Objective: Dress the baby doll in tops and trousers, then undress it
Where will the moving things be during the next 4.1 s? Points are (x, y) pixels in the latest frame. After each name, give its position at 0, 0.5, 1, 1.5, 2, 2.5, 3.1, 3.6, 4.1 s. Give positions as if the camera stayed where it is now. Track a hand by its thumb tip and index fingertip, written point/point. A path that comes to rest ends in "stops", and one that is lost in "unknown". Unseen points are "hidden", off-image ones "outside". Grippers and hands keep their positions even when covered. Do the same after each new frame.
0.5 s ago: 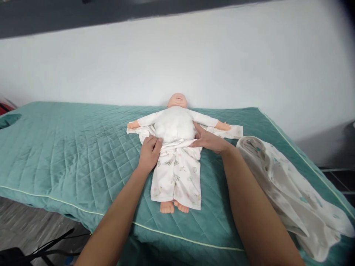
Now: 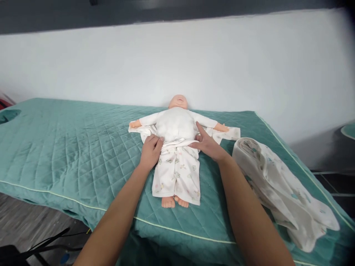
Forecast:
left hand: (163, 137)/(159, 148) (164, 148)/(160, 155) (166, 157)/(162, 154) (165, 153)/(162, 151) (166, 145)/(164, 144) (166, 159)/(162, 162) (163, 155)/(160, 151) (165, 162)/(162, 163) (174, 200)/(162, 161)
right hand: (188, 143)/(196, 122) (187, 146)/(197, 134) (186, 150)/(196, 155) (185, 155)/(190, 153) (182, 155)/(186, 148) (183, 152)/(189, 157) (181, 160)/(186, 165) (181, 162)/(183, 161) (182, 160)/(186, 163)

